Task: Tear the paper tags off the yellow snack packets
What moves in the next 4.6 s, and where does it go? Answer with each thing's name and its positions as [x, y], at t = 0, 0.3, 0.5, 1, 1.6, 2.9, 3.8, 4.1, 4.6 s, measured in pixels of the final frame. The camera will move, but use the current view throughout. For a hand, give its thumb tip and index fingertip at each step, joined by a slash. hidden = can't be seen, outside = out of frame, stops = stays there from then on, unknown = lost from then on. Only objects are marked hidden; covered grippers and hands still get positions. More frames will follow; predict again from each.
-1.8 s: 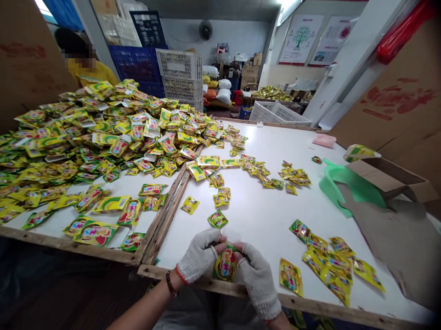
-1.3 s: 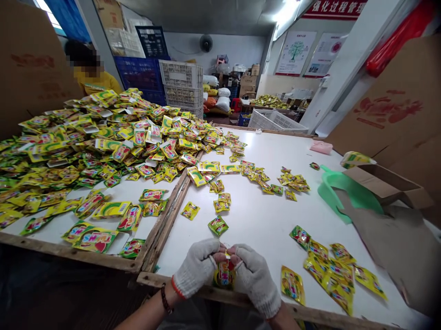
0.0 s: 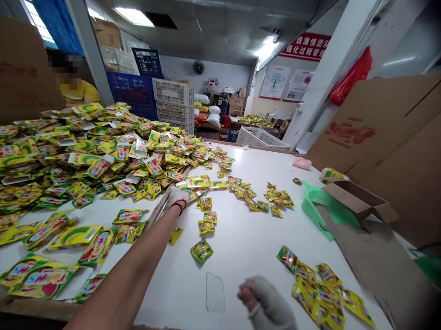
yellow snack packet with paper tag: hidden hidden [213, 270] [213, 298] [211, 309] hidden hidden hidden hidden

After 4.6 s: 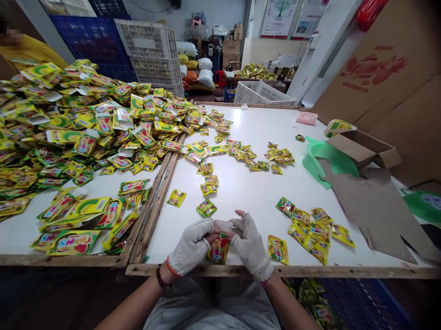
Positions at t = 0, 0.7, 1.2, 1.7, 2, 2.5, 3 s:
yellow snack packet with paper tag: [194, 157] [194, 157] [194, 157] [197, 156] [206, 200] [220, 230] [216, 244]
left hand: [218, 235]/[219, 236] [214, 241]/[219, 243] [198, 180]/[208, 176] [195, 164]/[194, 155] [204, 210]/[210, 191] [214, 232]/[211, 215] [212, 230]/[211, 221]
right hand: [230, 231]/[229, 215] [227, 240]/[218, 239] unknown

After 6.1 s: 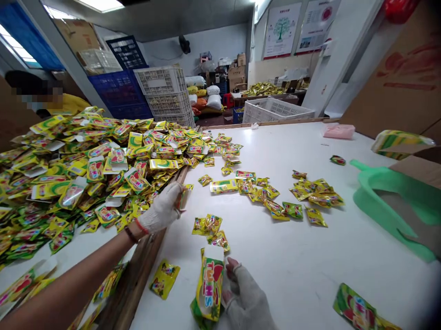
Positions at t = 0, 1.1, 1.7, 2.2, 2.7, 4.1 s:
yellow snack packet with paper tag: [210, 286] [206, 255] stops
yellow snack packet with paper tag: [225, 186] outside outside outside outside hidden
yellow snack packet with paper tag: [181, 199] [196, 226] stops
left hand: [185, 207]/[187, 190] outside outside outside outside [209, 282]/[216, 270]
right hand: [224, 291]/[227, 259] outside outside outside outside [248, 188]/[247, 176]

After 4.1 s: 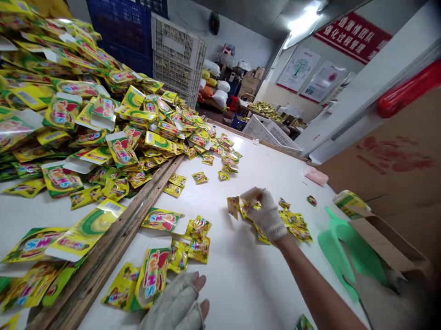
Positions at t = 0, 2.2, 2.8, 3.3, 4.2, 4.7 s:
yellow snack packet with paper tag: [152, 275] [73, 301] outside outside outside hidden
yellow snack packet with paper tag: [249, 198] [194, 248] stops
left hand: [191, 305]/[205, 295] outside/[42, 326] outside outside unknown
right hand: [248, 205]/[251, 193] outside outside outside outside unknown

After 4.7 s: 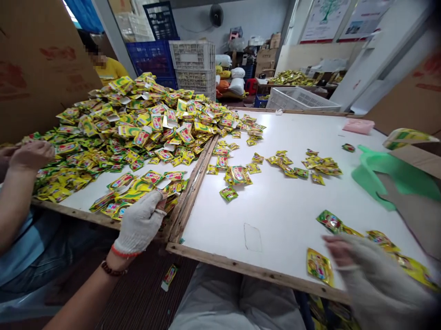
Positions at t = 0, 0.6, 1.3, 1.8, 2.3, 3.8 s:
yellow snack packet with paper tag: [165, 197] [240, 240] [240, 244] [238, 249] hidden hidden
yellow snack packet with paper tag: hidden hidden hidden hidden [169, 199] [239, 240]
left hand: [168, 204]/[172, 198] [235, 236]/[233, 227] [239, 229]/[239, 231] [235, 262]/[238, 257] [165, 203]/[166, 196] [231, 235]/[232, 225]

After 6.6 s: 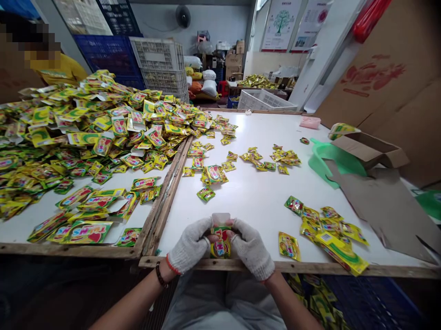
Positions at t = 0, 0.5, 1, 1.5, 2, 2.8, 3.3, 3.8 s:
yellow snack packet with paper tag: [220, 238] [221, 243] [220, 243] [225, 247] [235, 237] hidden hidden hidden
yellow snack packet with paper tag: hidden hidden hidden hidden hidden [140, 213] [122, 207] [213, 243]
left hand: [215, 235]/[219, 225] [217, 227]/[219, 231] [217, 227]/[215, 235] [210, 253]/[231, 242] [234, 223]/[230, 212] [203, 210]/[204, 209] [136, 205]/[127, 190] [212, 211]/[221, 232]
right hand: [229, 231]/[224, 223] [227, 228]/[220, 228] [227, 228]/[220, 230] [230, 250]/[222, 229] [317, 239]/[329, 221] [320, 281]/[315, 265] [231, 265]/[224, 254] [225, 243]/[216, 225]

